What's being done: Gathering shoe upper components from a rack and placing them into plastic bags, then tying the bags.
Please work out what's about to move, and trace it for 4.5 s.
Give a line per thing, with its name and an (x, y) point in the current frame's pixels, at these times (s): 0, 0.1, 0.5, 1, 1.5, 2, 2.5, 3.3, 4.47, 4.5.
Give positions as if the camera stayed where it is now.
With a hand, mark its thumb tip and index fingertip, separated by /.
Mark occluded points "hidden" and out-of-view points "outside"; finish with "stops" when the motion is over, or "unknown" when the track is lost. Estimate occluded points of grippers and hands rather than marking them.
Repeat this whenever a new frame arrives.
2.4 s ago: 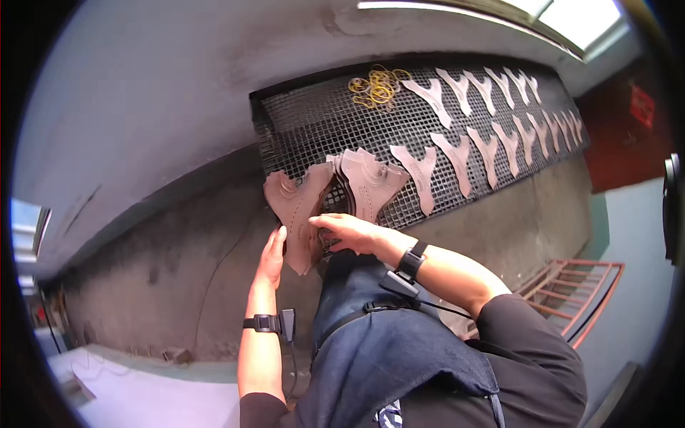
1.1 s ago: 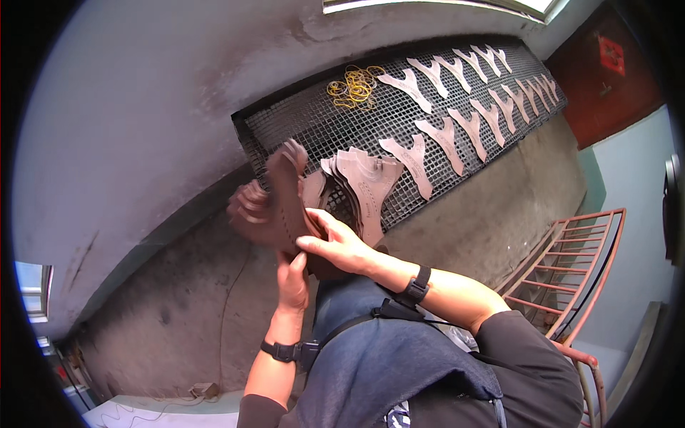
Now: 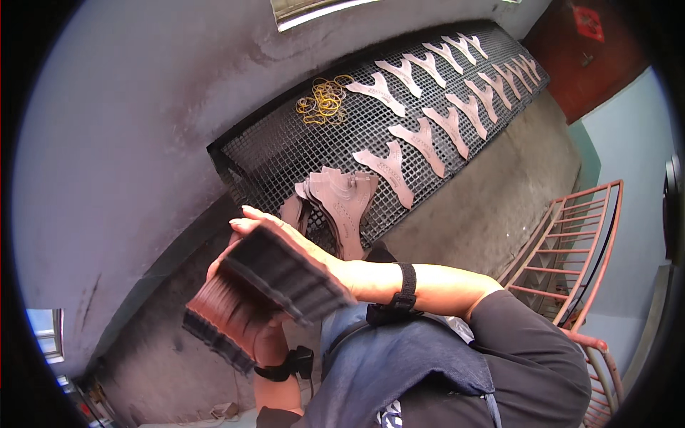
thick stack of brown leather shoe uppers: (257, 294) (232, 263) (253, 276) (323, 300) (384, 344) (408, 334) (428, 304) (459, 365) (391, 380) (391, 379)
yellow rubber band: hidden hidden hidden hidden (336, 119) (333, 135) (359, 191) (422, 336) (416, 332) (418, 331)
left hand: (237, 282)/(224, 246) (250, 310)/(228, 252) (230, 312)/(236, 266) (317, 346)/(284, 306) (388, 384)/(346, 356) (416, 375)/(369, 343) (449, 332)/(411, 293) (456, 380)/(439, 355) (418, 359)/(395, 385) (419, 359)/(395, 385)
right hand: (269, 307)/(246, 226) (273, 293)/(243, 229) (344, 115)/(346, 114) (347, 113)/(351, 115) (336, 114)/(338, 112) (337, 133)/(337, 133) (412, 271)/(403, 270) (407, 297)/(421, 291) (397, 235)/(398, 285) (400, 227)/(390, 291)

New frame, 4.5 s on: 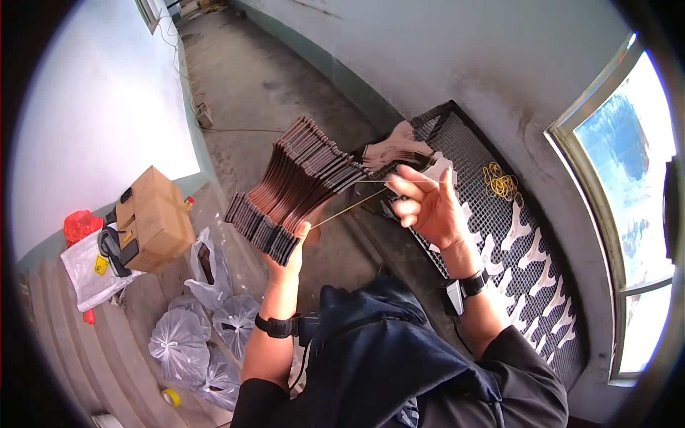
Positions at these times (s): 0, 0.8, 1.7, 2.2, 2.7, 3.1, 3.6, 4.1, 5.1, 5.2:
thick stack of brown leather shoe uppers: (294, 190) (334, 226) (345, 231) (349, 209) (470, 143) (460, 128) stops
stack of brown leather shoe uppers: (396, 148) (396, 148) (396, 148) (396, 148) (396, 148) (396, 148) (397, 149) (393, 149) (423, 115) (424, 117)
yellow rubber band: (353, 205) (333, 229) (353, 238) (357, 217) (476, 146) (465, 128) stops
left hand: (306, 225)/(277, 203) (326, 261)/(309, 226) (352, 242)/(353, 238) (323, 234)/(336, 223) (350, 179)/(345, 171) (369, 155)/(358, 146) (379, 159)/(369, 158) (383, 165)/(371, 151) (402, 149)/(409, 125) (407, 151)/(414, 122)
right hand: (454, 169)/(403, 170) (393, 186)/(384, 189) (354, 259)/(352, 235) (366, 244)/(362, 213) (477, 157)/(470, 151) (468, 148)/(471, 146) (466, 222)/(461, 218) (452, 256)/(449, 252) (408, 142)/(434, 124) (409, 138)/(441, 119)

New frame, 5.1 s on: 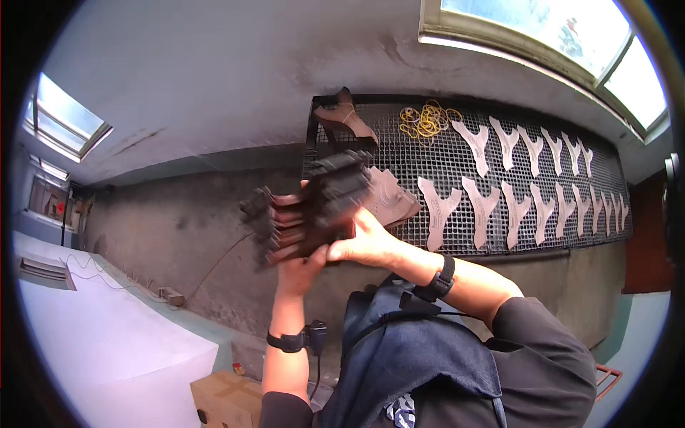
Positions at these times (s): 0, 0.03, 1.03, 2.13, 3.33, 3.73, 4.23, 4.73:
stack of brown leather shoe uppers: (308, 212) (311, 220) (372, 187) (410, 328) outside outside outside outside
yellow rubber band: hidden hidden hidden hidden (373, 377) (372, 397) (377, 324) (374, 328)
left hand: (326, 239)/(306, 206) (331, 237)/(307, 200) (337, 234)/(320, 211) (390, 343)/(370, 290) outside/(336, 398) (347, 391)/(300, 392) (346, 381)/(320, 386) (359, 386)/(342, 404)
right hand: (325, 252)/(324, 179) (324, 258)/(324, 172) (433, 149)/(428, 142) (404, 269)/(397, 261) (420, 352)/(403, 359) (470, 378)/(382, 377) (390, 243)/(384, 278) (385, 367)/(338, 306)

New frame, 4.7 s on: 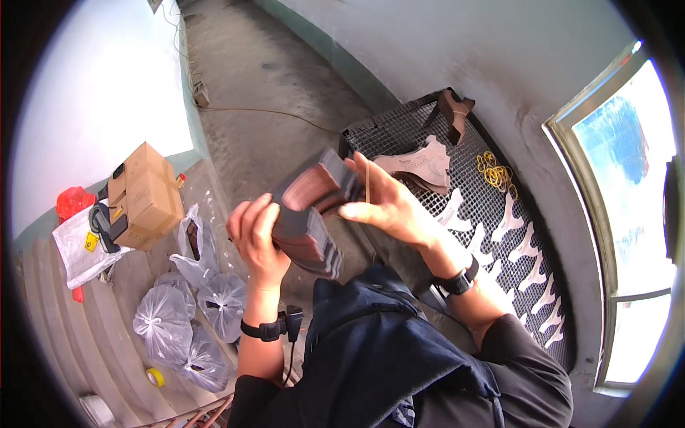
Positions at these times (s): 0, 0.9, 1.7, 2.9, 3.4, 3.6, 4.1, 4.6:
stack of brown leather shoe uppers: (312, 212) (420, 146) (455, 99) (461, 118) stops
yellow rubber band: (367, 182) (423, 150) (455, 100) hidden hidden hidden hidden hidden
left hand: (291, 222)/(271, 207) (388, 188)/(368, 155) (317, 193)/(319, 188) (447, 335)/(455, 333) (469, 392)/(473, 390) (485, 405)/(488, 403) (511, 404)/(517, 399) outside/(403, 424)
right hand: (348, 206)/(358, 154) (423, 159)/(407, 162) (463, 123)/(465, 128) (377, 395)/(374, 393) (368, 417)/(365, 415) (370, 427)/(366, 425) outside (526, 407)/(527, 404)

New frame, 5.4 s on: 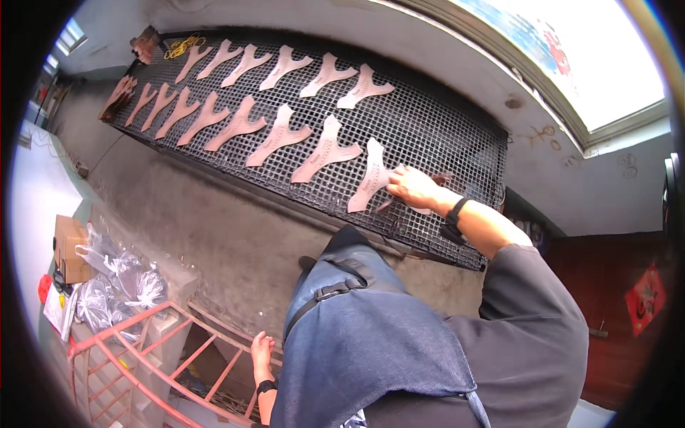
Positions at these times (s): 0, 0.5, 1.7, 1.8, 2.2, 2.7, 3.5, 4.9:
bunch of pink Y-shaped shoe uppers: (417, 193) (339, 157) (206, 128) (211, 123) (185, 118) (168, 110) (155, 111) hidden
left hand: (267, 336)/(264, 329) (272, 350)/(269, 343) (244, 334)/(241, 330) (227, 325)/(230, 321) (185, 304)/(187, 302) (170, 283)/(169, 282) (137, 255)/(141, 253) (141, 242)/(145, 241)
right hand: (400, 195)/(398, 192) (333, 164)/(327, 159) (216, 135)/(207, 125) (219, 132)/(210, 122) (195, 122)/(188, 116) (172, 115)/(170, 113) (159, 121)/(163, 111) (133, 129)/(135, 114)

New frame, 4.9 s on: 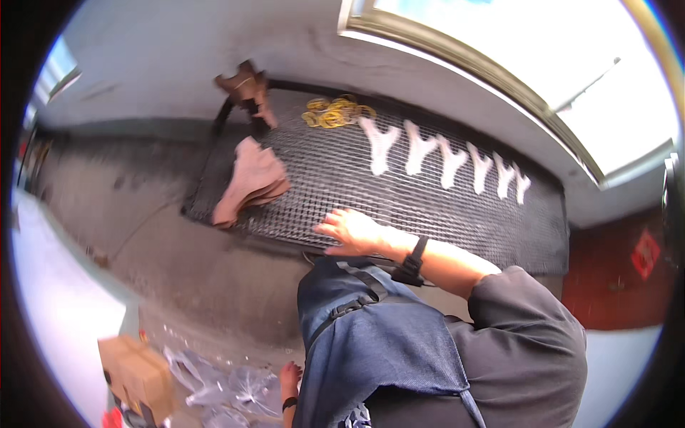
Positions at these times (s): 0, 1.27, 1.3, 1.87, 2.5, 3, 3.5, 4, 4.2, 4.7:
bunch of pink Y-shaped shoe uppers: (521, 183) (527, 177) (527, 177) (512, 171) (483, 165) (449, 164) (425, 142) (393, 138) (400, 154) (397, 261)
left hand: (295, 365)/(293, 361) (378, 333)/(368, 331) (382, 339)/(371, 337) (401, 369)/(391, 365) (402, 390)/(392, 389) (380, 406)/(370, 403) (378, 395)/(369, 392) (378, 392)/(369, 388) (370, 387)/(362, 384) (353, 365)/(346, 362)
right hand: (330, 252)/(319, 229) (509, 193)/(509, 190) (510, 192)/(510, 189) (499, 184)/(494, 180) (470, 177)/(465, 173) (437, 171)/(431, 169) (408, 159)/(405, 159) (385, 157)/(377, 153) (390, 172)/(381, 160) (375, 259)/(379, 244)

